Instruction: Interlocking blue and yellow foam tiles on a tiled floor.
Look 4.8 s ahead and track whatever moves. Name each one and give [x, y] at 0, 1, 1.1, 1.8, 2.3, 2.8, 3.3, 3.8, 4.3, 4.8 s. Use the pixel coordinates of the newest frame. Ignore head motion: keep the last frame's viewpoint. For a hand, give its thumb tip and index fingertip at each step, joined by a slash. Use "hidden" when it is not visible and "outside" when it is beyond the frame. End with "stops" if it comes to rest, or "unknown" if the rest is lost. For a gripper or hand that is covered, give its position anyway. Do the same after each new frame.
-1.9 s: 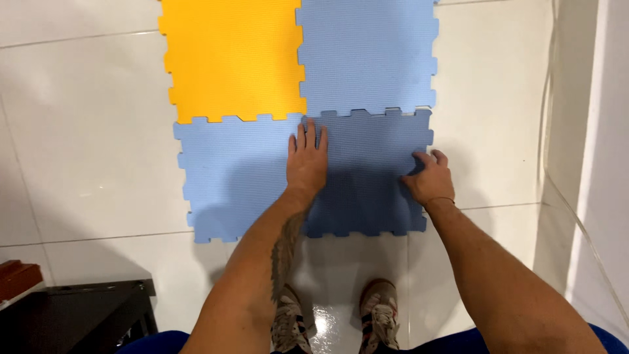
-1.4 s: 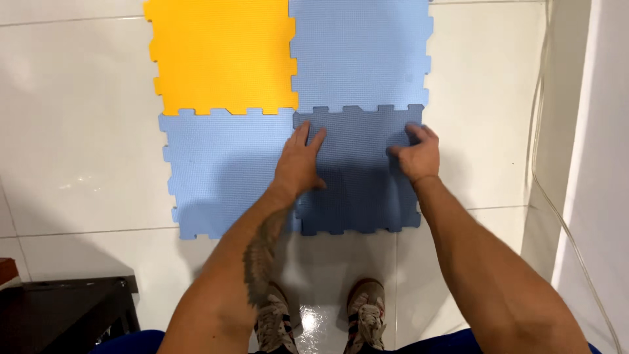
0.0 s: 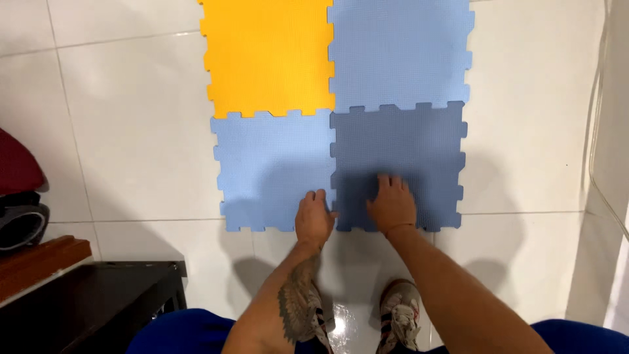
interlocked foam tile mat: [332, 54] [333, 55] [332, 54] [325, 51] [325, 51] [325, 51] [334, 40] [323, 38] stops
left hand: [338, 216]/[323, 197] [285, 189]/[232, 187] [282, 190]/[234, 187] [323, 208]/[322, 184] [305, 211]/[304, 188] [289, 205]/[251, 180] [284, 211]/[249, 187] [313, 228]/[317, 192] [299, 219]/[267, 193] [298, 285]/[278, 249]
right hand: [372, 198]/[382, 175] [409, 188]/[464, 185] [410, 187]/[464, 186] [339, 200]/[341, 181] [353, 213]/[356, 189] [390, 205]/[434, 184] [404, 211]/[439, 187] [350, 226]/[340, 201] [383, 212]/[411, 193] [308, 306]/[345, 248]

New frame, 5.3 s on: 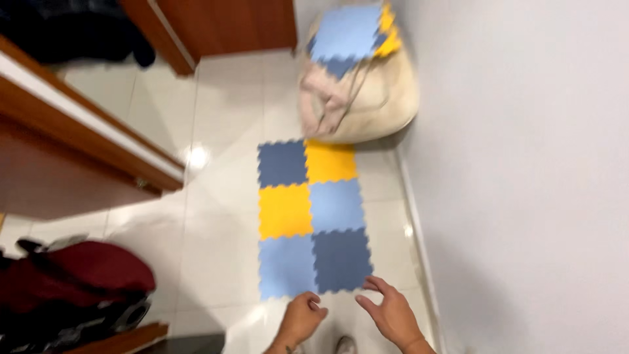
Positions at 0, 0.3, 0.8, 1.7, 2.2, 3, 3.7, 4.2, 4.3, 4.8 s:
light blue foam tile: [347, 32] [347, 32] [347, 32] [348, 26] [347, 12] [339, 43] [357, 242] [376, 323] [381, 341] outside
dark blue foam tile: [339, 65] [339, 65] [339, 65] [337, 57] [329, 46] [304, 117] [359, 334] outside outside outside
left hand: [322, 307]/[314, 301] [342, 248]/[335, 240] [350, 109]/[344, 102] [334, 39]/[329, 45] [323, 49]/[310, 56] [280, 77]/[275, 63] [352, 303]/[330, 268] outside outside outside
right hand: [358, 295]/[369, 275] [376, 233]/[384, 212] [384, 76]/[399, 74] [363, 23]/[383, 17] [367, 1]/[369, 11] [376, 60]/[384, 61] [383, 256]/[398, 239] outside/[407, 343] outside outside

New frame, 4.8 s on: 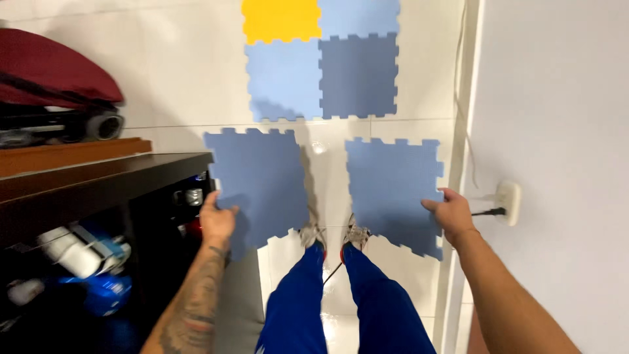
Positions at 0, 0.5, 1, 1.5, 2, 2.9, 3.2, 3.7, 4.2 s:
light blue foam tile: [395, 192] [363, 152] [361, 151] [361, 151] [368, 152] [359, 149] stops
dark blue foam tile: [259, 189] [275, 148] [284, 155] [291, 151] stops
left hand: [237, 208]/[226, 191] [243, 161]/[235, 151] [252, 161]/[247, 160] [278, 151]/[253, 148] [285, 152]/[264, 138] [285, 142]/[275, 122] [298, 145]/[288, 121] [317, 146]/[315, 133] [337, 156]/[327, 142]
right hand: [425, 201]/[430, 191] [398, 157]/[395, 151] [393, 145]/[408, 141] [368, 164]/[382, 153] [387, 158]/[406, 156] [347, 161]/[355, 145] [340, 163]/[346, 148] [359, 162]/[368, 153] [386, 152]/[404, 148]

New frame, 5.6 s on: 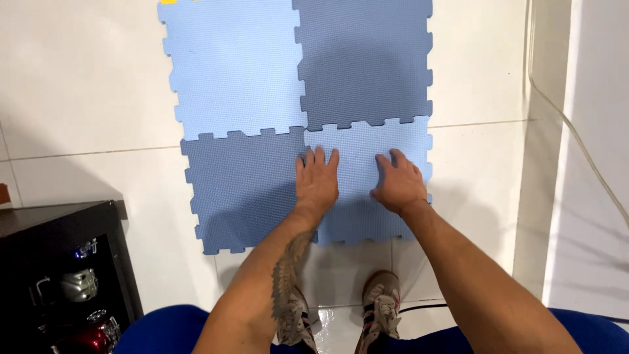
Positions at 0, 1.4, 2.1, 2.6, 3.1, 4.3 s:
interlocked foam tile mat: [298, 49] [298, 49] [298, 49] [298, 49] [295, 57] outside
left hand: [327, 176]/[333, 149] [313, 222]/[305, 215] [317, 232]/[314, 205] [289, 210]/[264, 187] [289, 214]/[265, 187] [285, 239]/[272, 244]
right hand: [372, 195]/[379, 155] [349, 226]/[354, 204] [348, 234]/[348, 204] [382, 198]/[417, 183] [397, 202]/[424, 186] [377, 228]/[377, 241]

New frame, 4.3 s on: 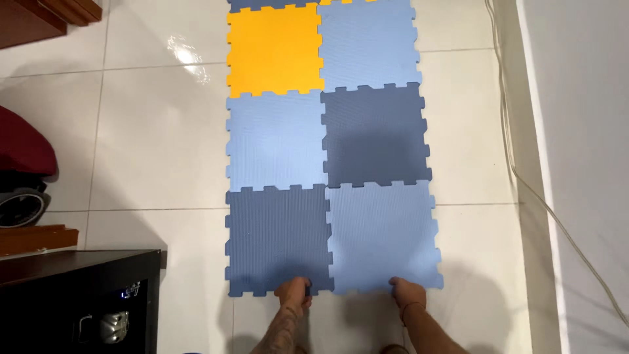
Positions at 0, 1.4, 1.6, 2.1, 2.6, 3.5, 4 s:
interlocked foam tile mat: [322, 92] [316, 105] stops
dark blue foam tile: [278, 241] [271, 219] stops
left hand: [306, 283]/[294, 290] outside/[358, 352] outside unknown
right hand: [392, 279]/[393, 292] outside/[390, 333] outside unknown

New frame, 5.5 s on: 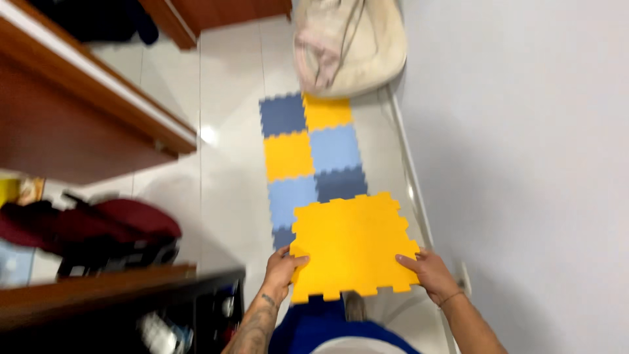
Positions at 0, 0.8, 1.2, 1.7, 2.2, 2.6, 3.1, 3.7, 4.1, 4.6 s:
yellow foam tile: [352, 247] outside outside outside outside outside outside [337, 304] [337, 296] [336, 297]
left hand: [306, 255]/[297, 245] outside outside outside outside outside outside [311, 325]/[302, 314] [317, 311]/[309, 303] [323, 300]/[322, 282]
right hand: [399, 256]/[397, 252] outside outside outside outside outside outside [364, 322]/[368, 315] [355, 307]/[362, 293] [351, 309]/[357, 292]

